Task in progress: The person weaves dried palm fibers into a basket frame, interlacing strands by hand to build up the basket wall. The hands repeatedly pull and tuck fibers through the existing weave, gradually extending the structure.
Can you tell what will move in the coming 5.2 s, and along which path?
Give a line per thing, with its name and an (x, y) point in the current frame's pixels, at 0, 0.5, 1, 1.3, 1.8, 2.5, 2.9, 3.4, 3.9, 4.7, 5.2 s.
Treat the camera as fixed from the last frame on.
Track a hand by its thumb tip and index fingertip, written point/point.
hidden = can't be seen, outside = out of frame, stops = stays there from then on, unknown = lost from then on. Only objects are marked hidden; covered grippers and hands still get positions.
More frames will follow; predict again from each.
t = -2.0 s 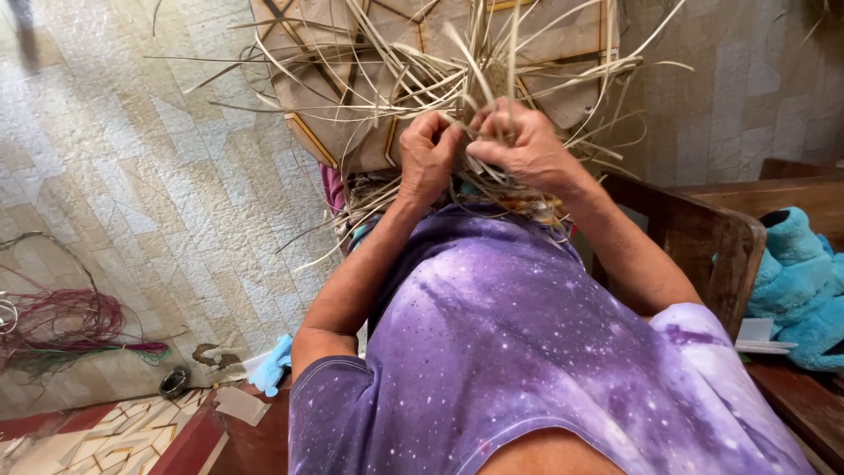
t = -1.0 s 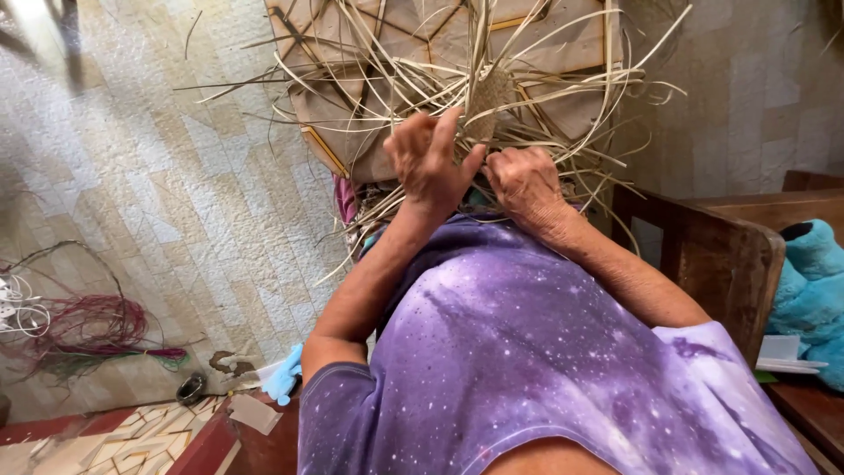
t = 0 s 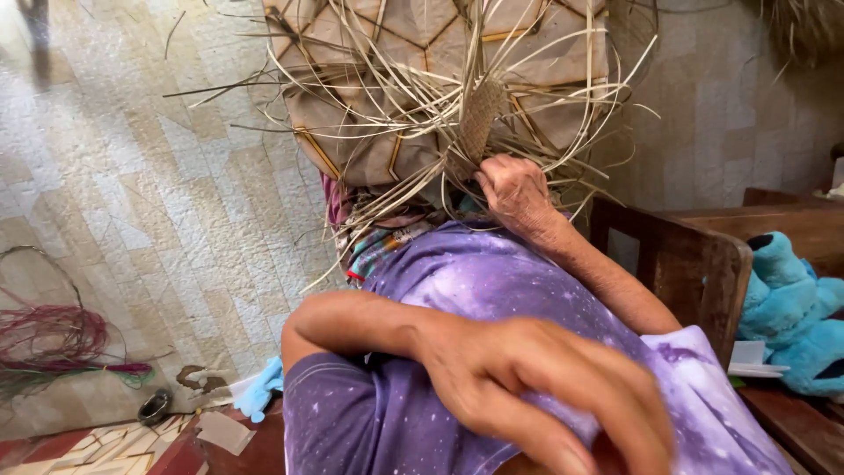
left hand: outside outside/(372, 421) unknown
right hand: (478, 175)/(490, 181) (473, 173)/(485, 180) (475, 175)/(487, 179) (475, 176)/(488, 181) (477, 169)/(491, 169) (463, 128)/(450, 118) (469, 131)/(453, 120) (462, 138)/(469, 131) (419, 174)/(418, 173) (468, 146)/(481, 145) (469, 168)/(482, 167)

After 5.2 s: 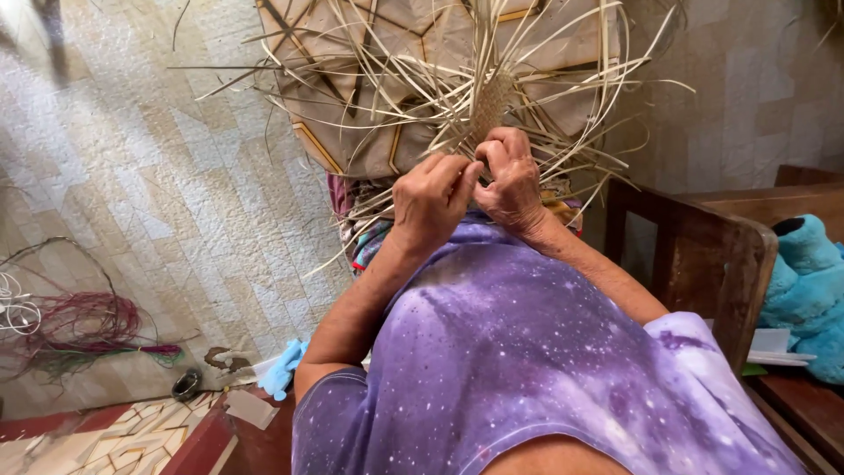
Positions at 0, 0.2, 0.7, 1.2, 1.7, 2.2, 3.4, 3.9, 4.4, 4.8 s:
left hand: (472, 159)/(464, 164) (467, 144)/(447, 151) (455, 156)/(457, 155) (452, 149)/(454, 144) (457, 155)/(463, 144) (467, 158)/(468, 155) (475, 149)/(475, 149) (473, 148)/(475, 148) (470, 145)/(469, 150) (477, 147)/(474, 151)
right hand: (469, 162)/(481, 161) (461, 167)/(481, 160) (460, 170)/(478, 164) (450, 146)/(444, 133) (450, 133)/(457, 134) (479, 173)/(484, 175) (489, 149)/(479, 139) (480, 143)/(472, 130) (487, 171)/(489, 160) (487, 166)/(491, 162)

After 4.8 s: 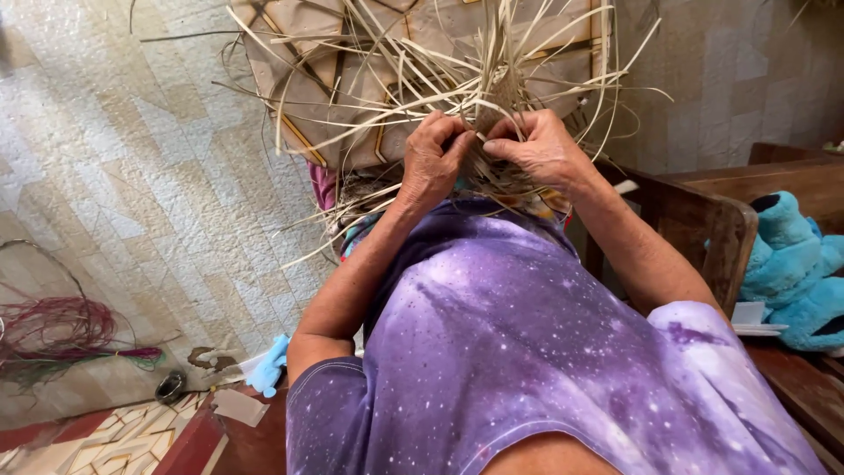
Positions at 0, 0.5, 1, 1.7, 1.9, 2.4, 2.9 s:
partly woven palm fiber basket with loose strands: (488, 111) (485, 109) (480, 101) (458, 98) (442, 87) (452, 106) (460, 103)
left hand: (472, 132)/(468, 137) (469, 137)/(462, 140) (464, 126)/(464, 126) (443, 112)/(434, 125) (429, 100)/(417, 124) (439, 107)/(429, 126) (277, 9)/(253, 21)
right hand: (482, 152)/(485, 147) (486, 126)/(477, 117) (475, 123)/(468, 107) (516, 118)/(525, 113) (712, 41)/outside (485, 154)/(483, 155) (489, 157)/(483, 154)

